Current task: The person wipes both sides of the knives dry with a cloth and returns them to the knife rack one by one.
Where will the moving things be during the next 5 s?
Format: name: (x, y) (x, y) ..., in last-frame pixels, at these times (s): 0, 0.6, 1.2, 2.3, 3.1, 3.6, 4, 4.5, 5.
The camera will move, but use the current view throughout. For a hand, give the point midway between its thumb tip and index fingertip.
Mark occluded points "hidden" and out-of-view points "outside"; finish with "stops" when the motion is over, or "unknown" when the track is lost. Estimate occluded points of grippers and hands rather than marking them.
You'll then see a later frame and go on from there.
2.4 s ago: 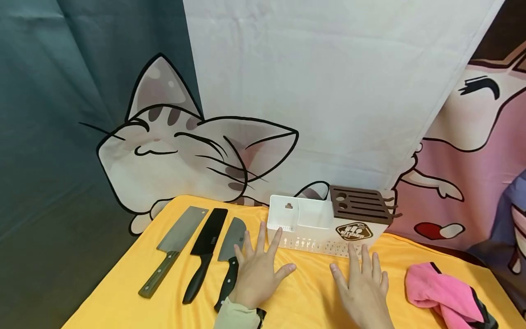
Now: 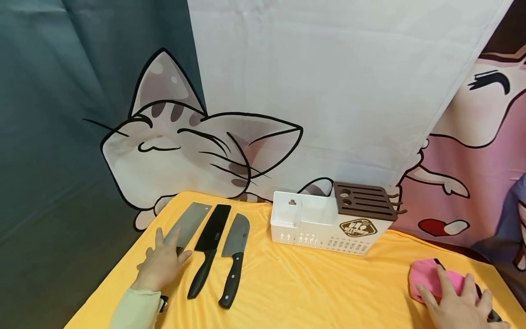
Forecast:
steel cleaver with olive-brown wooden handle: (183, 234) (183, 234) (183, 234) (181, 231) (184, 222) (195, 216) (213, 214) (235, 227) (257, 240)
pink cloth with dark edge: (440, 285) (437, 284) (433, 283) (433, 279) (436, 266) (435, 262) (428, 260) (420, 260) (398, 262)
left hand: (184, 239) (168, 251) (171, 258) (168, 258) (168, 250) (177, 248) (191, 249) (210, 258) (228, 269)
right hand: (429, 280) (435, 276) (429, 278) (438, 283) (444, 266) (447, 264) (439, 265) (423, 261) (399, 265)

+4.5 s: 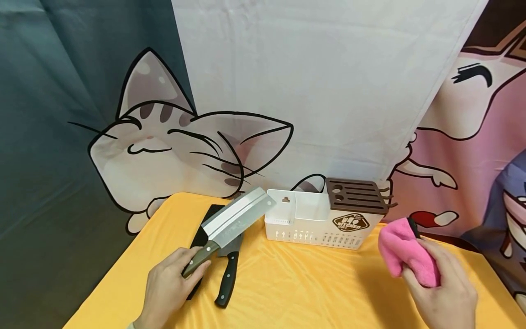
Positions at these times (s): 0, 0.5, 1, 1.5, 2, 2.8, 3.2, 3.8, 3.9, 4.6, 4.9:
steel cleaver with olive-brown wooden handle: (228, 227) (249, 239) (266, 252) (279, 262) (293, 267) (296, 270) (299, 269) (296, 271) (296, 271) (297, 268) (294, 266)
pink cloth with dark edge: (408, 252) (385, 255) (347, 257) (317, 265) (304, 274) (302, 277) (304, 269) (315, 259) (318, 257) (338, 251) (343, 252)
left hand: (204, 259) (222, 269) (240, 281) (255, 290) (265, 291) (270, 292) (273, 291) (273, 293) (273, 293) (271, 290) (269, 288)
right hand: (414, 253) (391, 257) (356, 257) (322, 267) (304, 282) (288, 281) (292, 269) (308, 254) (313, 253) (341, 250) (345, 252)

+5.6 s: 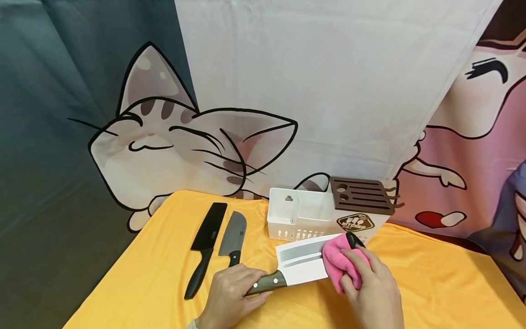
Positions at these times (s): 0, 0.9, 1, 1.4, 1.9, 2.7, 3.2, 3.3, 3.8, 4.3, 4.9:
steel cleaver with olive-brown wooden handle: (296, 264) (296, 265) (295, 265) (295, 266) (298, 269) (299, 272) (301, 273) (303, 274) (302, 273) (299, 266) (297, 258)
pink cloth with dark edge: (344, 261) (329, 273) (326, 273) (318, 272) (313, 269) (317, 263) (327, 260) (331, 259) (343, 256) (355, 255) (372, 251)
left hand: (269, 286) (269, 287) (270, 287) (271, 288) (274, 292) (276, 293) (276, 295) (276, 295) (275, 293) (269, 287) (261, 280)
right hand: (345, 265) (321, 278) (319, 278) (312, 276) (306, 272) (314, 263) (326, 258) (329, 257) (346, 254) (359, 256) (379, 253)

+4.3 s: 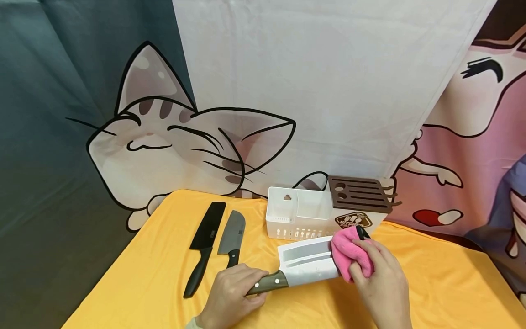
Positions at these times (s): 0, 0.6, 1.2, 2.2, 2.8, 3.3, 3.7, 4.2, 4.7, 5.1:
pink cloth with dark edge: (353, 253) (369, 249) (371, 248) (329, 262) (305, 269) (300, 270) (300, 268) (304, 264) (318, 255) (332, 248)
left hand: (268, 285) (260, 278) (264, 277) (264, 274) (264, 273) (265, 276) stops
right hand: (357, 254) (377, 251) (378, 251) (329, 268) (297, 282) (284, 284) (285, 281) (291, 277) (314, 260) (333, 253)

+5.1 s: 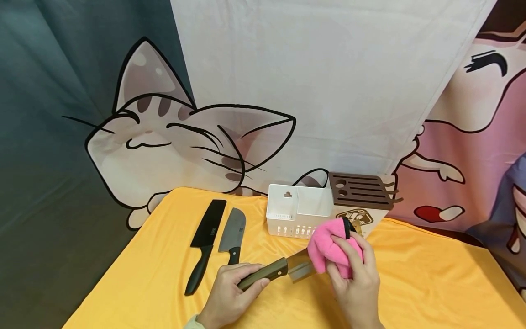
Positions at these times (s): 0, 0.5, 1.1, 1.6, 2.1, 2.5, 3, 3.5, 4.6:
steel cleaver with olive-brown wooden handle: (302, 263) (302, 262) (299, 256) (297, 252) (295, 250) (297, 247) (296, 247) (298, 254) (302, 260)
pink cloth with dark edge: (333, 246) (348, 241) (345, 243) (334, 251) (319, 262) (310, 270) (304, 271) (308, 265) (340, 245)
left hand: (268, 277) (267, 275) (262, 270) (260, 269) (260, 268) (261, 269) (262, 270) (265, 272) (267, 274)
right hand: (334, 250) (349, 244) (346, 247) (335, 258) (318, 270) (308, 279) (302, 279) (307, 273) (343, 248)

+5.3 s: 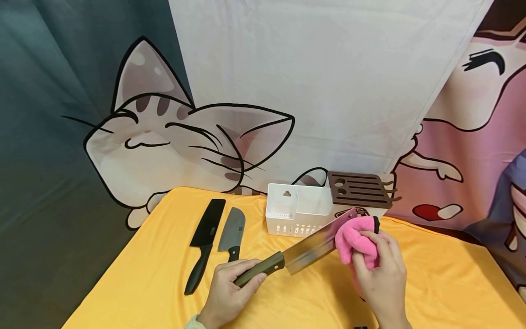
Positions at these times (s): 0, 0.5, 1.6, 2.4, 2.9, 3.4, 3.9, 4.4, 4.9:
steel cleaver with olive-brown wooden handle: (301, 255) (298, 251) (277, 201) (310, 159) (319, 153) (333, 146) (347, 147) (354, 152) (352, 162)
pink cloth with dark edge: (358, 240) (374, 240) (381, 240) (380, 240) (378, 240) (377, 240) stops
left hand: (264, 271) (260, 268) (224, 214) (278, 146) (298, 126) (327, 97) (349, 98) (362, 103) (361, 116)
right hand: (363, 244) (379, 244) (387, 244) (384, 243) (383, 243) (382, 244) stops

